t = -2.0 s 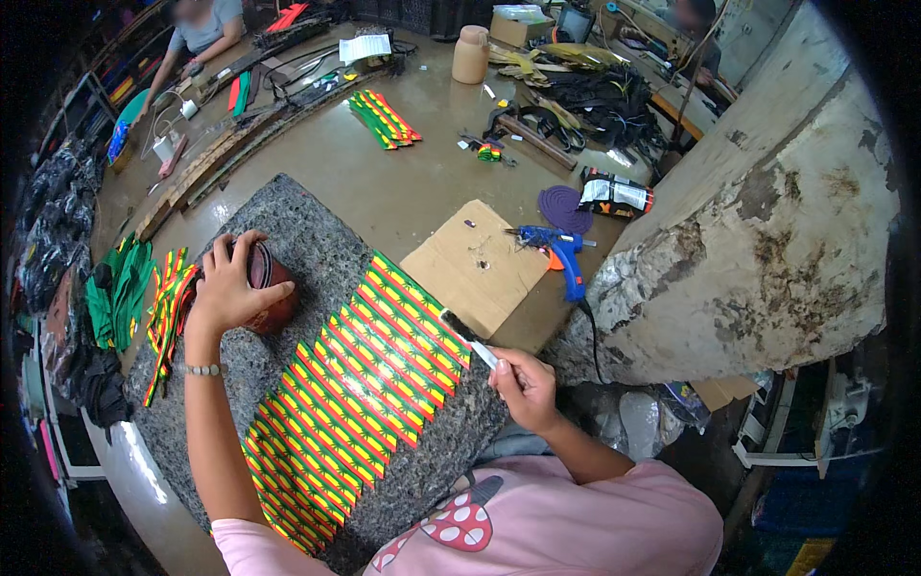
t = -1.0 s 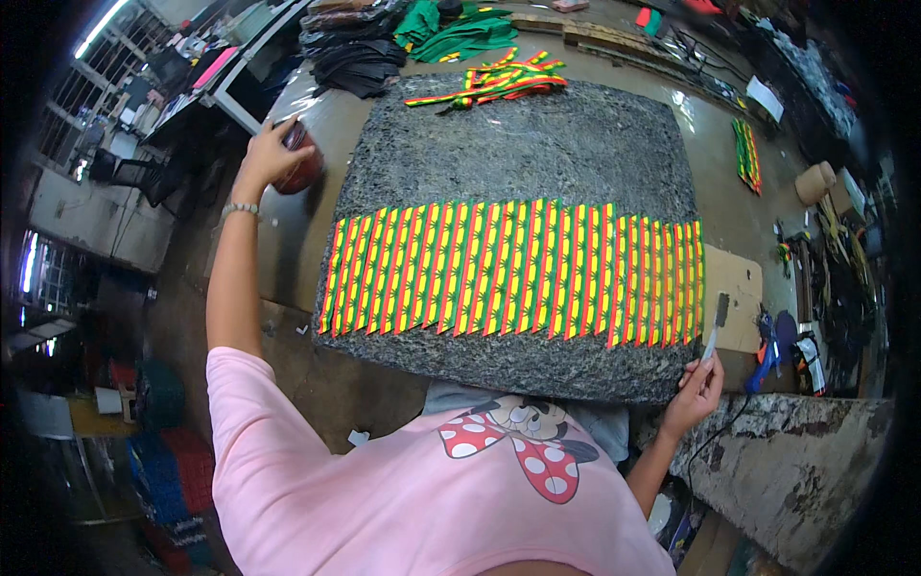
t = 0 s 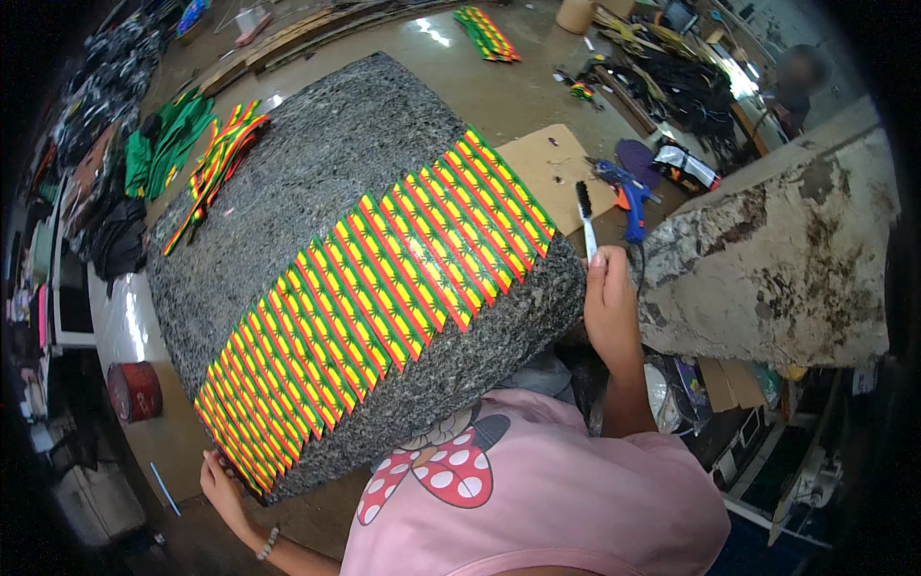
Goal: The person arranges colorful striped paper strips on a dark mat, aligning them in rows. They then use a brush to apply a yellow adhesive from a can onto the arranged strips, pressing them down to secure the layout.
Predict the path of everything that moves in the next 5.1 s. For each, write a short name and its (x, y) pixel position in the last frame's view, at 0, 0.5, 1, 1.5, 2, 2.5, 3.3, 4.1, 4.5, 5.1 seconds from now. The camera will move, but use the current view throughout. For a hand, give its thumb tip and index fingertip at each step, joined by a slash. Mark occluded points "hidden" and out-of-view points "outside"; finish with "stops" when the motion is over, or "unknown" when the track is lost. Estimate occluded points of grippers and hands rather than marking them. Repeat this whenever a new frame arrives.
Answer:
white-handled brush: (589, 230) (590, 242) (599, 249) (411, 76) (449, 40) (588, 56) (89, 379) (98, 402) stops
dark speckled slab mat: (353, 238) (340, 255) (300, 263) (308, 262) (326, 258) (344, 248) (321, 261) stops
bunch of loose striped strips: (223, 156) (223, 156) (223, 156) (223, 156) (223, 156) (223, 156) (223, 156) (223, 156) (232, 151) (148, 200)
left hand: (204, 450)/(221, 455) (203, 443)/(221, 465) (170, 373)/(171, 370) (187, 447)/(196, 441) (199, 417)/(206, 417) (194, 414)/(206, 428) (94, 381)/(103, 376) (178, 317)/(160, 294) (274, 154)/(240, 124) (158, 210)/(148, 194)
right hand: (598, 259)/(595, 261) (596, 277)/(596, 273) (594, 282)/(587, 281) (437, 90)/(440, 84) (465, 54)/(471, 53) (589, 73)/(596, 73) (282, 448)/(271, 424) (520, 307)/(530, 282) (519, 305)/(527, 282) (514, 308)/(513, 296)

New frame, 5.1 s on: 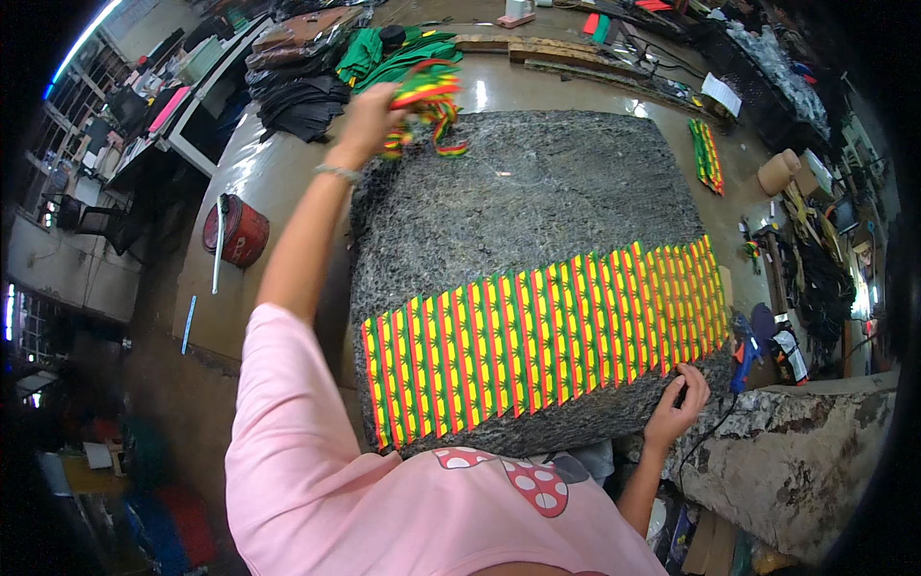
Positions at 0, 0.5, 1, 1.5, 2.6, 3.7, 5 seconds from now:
bunch of loose striped strips: (422, 101) (295, 211) stops
red-yellow-green striped strip: hidden hidden hidden (308, 297) (308, 297) (308, 297) (380, 246)
left hand: (405, 114)/(403, 93) (375, 171)/(365, 119) (385, 129)/(382, 116) (278, 256)/(267, 230) (335, 396)/(359, 396) (366, 371)/(361, 399) (368, 224)/(394, 234)
right hand: (680, 377)/(680, 368) (681, 376)/(681, 369) (679, 378)/(680, 369) (690, 390)/(692, 380) (718, 342)/(723, 345) (727, 336)/(737, 328) (376, 190)/(381, 188)

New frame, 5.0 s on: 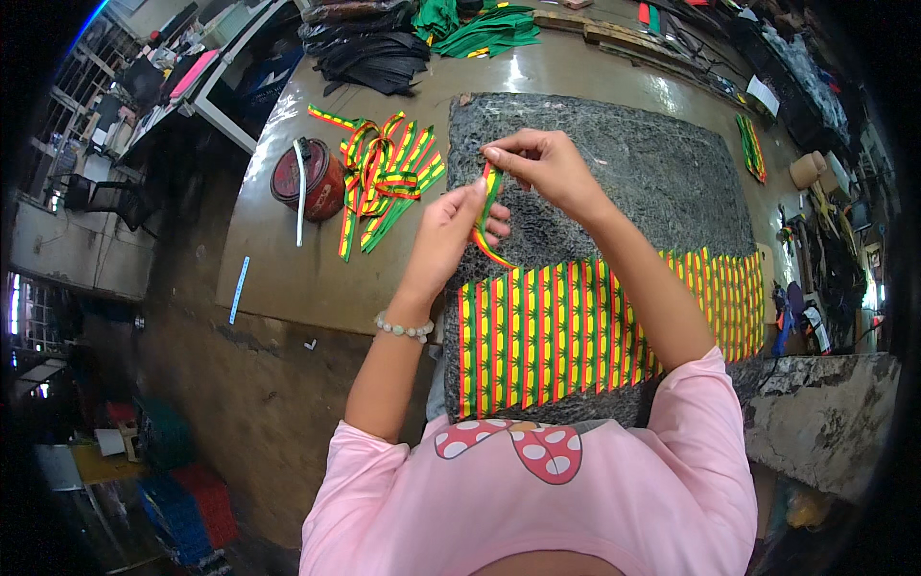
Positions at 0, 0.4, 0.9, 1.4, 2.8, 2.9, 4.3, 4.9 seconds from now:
red-yellow-green striped strip: (485, 213) (495, 192) (491, 190) (493, 188) (497, 194) stops
red-yellow-green striped strip: hidden hidden hidden hidden (482, 166) (489, 166) (507, 174) (505, 180)
left hand: (482, 188)/(499, 203) (491, 230)/(500, 255) (499, 249)/(494, 231) (494, 243)/(492, 235) (430, 209)/(425, 189) (440, 213)/(434, 195) (508, 230)/(507, 222) (493, 228)/(489, 215)
right hand: (488, 155)/(485, 154) (484, 142)/(489, 138) (487, 138)/(490, 134) (485, 139)/(491, 135) (536, 135)/(537, 145) (547, 129)/(542, 137) (503, 133)/(500, 127) (504, 131)/(505, 117)

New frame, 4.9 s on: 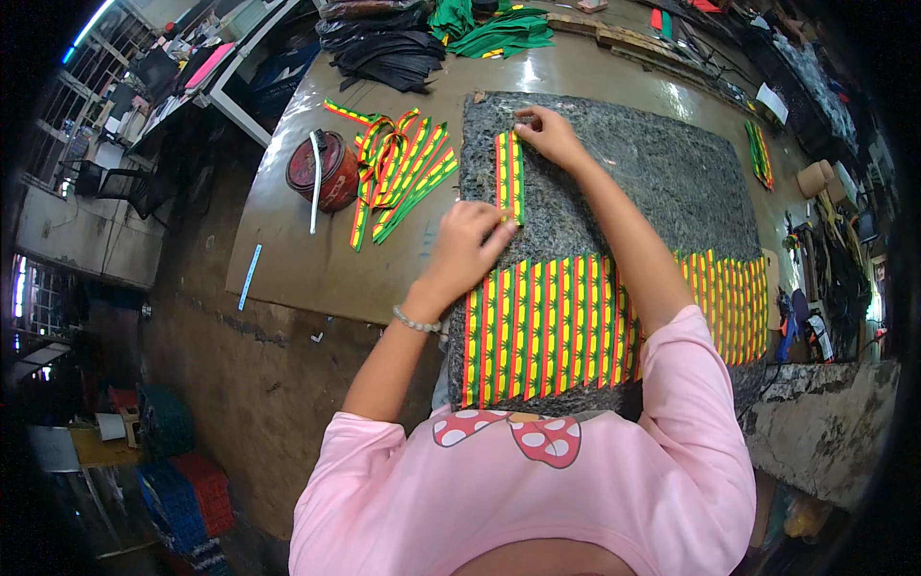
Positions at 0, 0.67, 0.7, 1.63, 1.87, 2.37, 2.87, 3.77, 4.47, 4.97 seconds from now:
red-yellow-green striped strip: (515, 177) (534, 187) stops
red-yellow-green striped strip: hidden (467, 149) (479, 153) (545, 185) (540, 185) (539, 188) (539, 188) (552, 191) stops
red-yellow-green striped strip: hidden hidden hidden hidden hidden hidden hidden (480, 169) (532, 119) (597, 146)
red-yellow-green striped strip: hidden hidden hidden hidden hidden hidden hidden hidden (598, 184) (645, 146)
left hand: (503, 223)/(499, 210) (453, 149)/(446, 143) (458, 147)/(451, 141) (530, 138)/(527, 123) (524, 135)/(523, 119) (526, 136)/(524, 123) (525, 134)/(522, 120) (476, 163)/(469, 158) (468, 122)/(476, 119) (565, 124)/(561, 109)
right hand: (516, 130)/(518, 116) (490, 138)/(477, 115) (485, 140)/(471, 119) (537, 221)/(545, 197) (533, 220)/(538, 199) (529, 219)/(535, 209) (525, 219)/(532, 210) (485, 178)/(483, 162) (589, 123)/(592, 120) (646, 179)/(648, 173)

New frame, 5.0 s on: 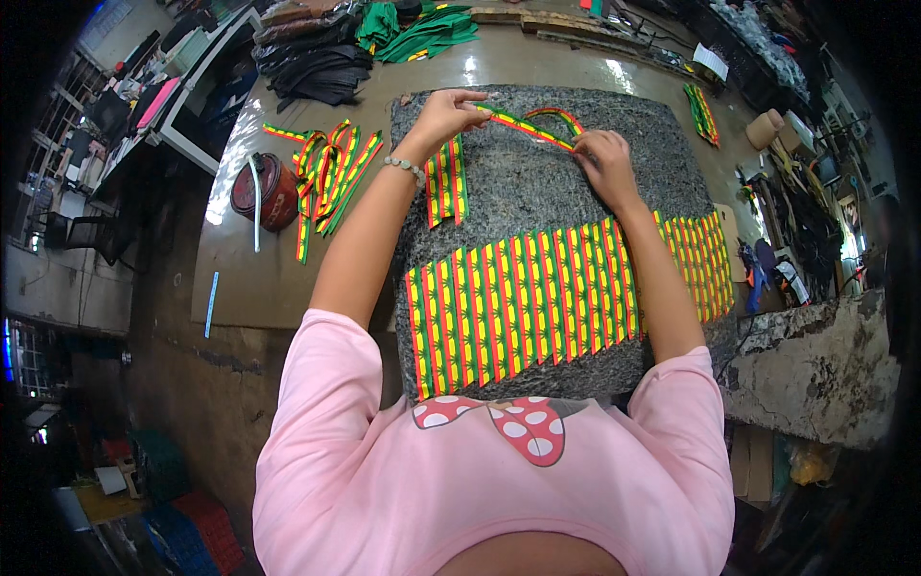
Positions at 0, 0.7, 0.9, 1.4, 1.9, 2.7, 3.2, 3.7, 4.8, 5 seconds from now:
red-yellow-green striped strip: (521, 127) (499, 129) (498, 125) (469, 169) stops
red-yellow-green striped strip: (560, 115) (563, 147) (563, 147) (563, 147) (563, 147) (563, 146) (497, 95) (487, 139) (479, 171) (474, 165)
left hand: (489, 111)/(486, 98) (461, 95)/(458, 92) (457, 93)/(456, 91) (468, 125)/(466, 111) (469, 124)/(466, 108) (538, 146)/(537, 177) (510, 88)/(513, 92) (486, 94)/(485, 101) (486, 124)/(470, 102) (421, 107)/(413, 92)
right hand: (579, 153)/(581, 146) (545, 173)/(552, 168) (545, 170)/(543, 155) (480, 229)/(478, 222) (484, 229)/(480, 220) (565, 172)/(566, 168) (540, 152)/(538, 150) (504, 175)/(500, 167) (492, 202)/(495, 196) (493, 188)/(499, 187)

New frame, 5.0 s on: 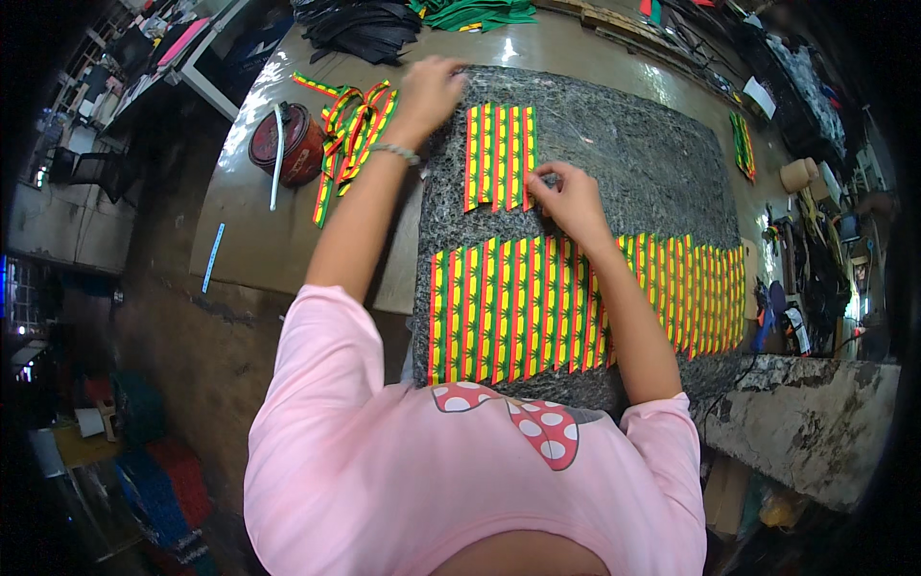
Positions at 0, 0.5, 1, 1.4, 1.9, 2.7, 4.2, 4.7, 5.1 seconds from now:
red-yellow-green striped strip: (386, 142) (390, 130) (481, 152) (486, 172) (502, 176) (599, 171) (540, 162) stops
left hand: (470, 81)/(463, 64) (410, 76)/(404, 72) (487, 174)/(480, 166) (459, 134)/(474, 138) (468, 125)/(468, 119) (599, 89)/(586, 84) (546, 119)/(530, 109) stops
right hand: (534, 179)/(538, 179) (546, 142)/(547, 153) (497, 139)/(475, 154) (503, 181)/(491, 190) (540, 224)/(521, 205) (587, 174)/(572, 166) (539, 188)/(542, 179) stops

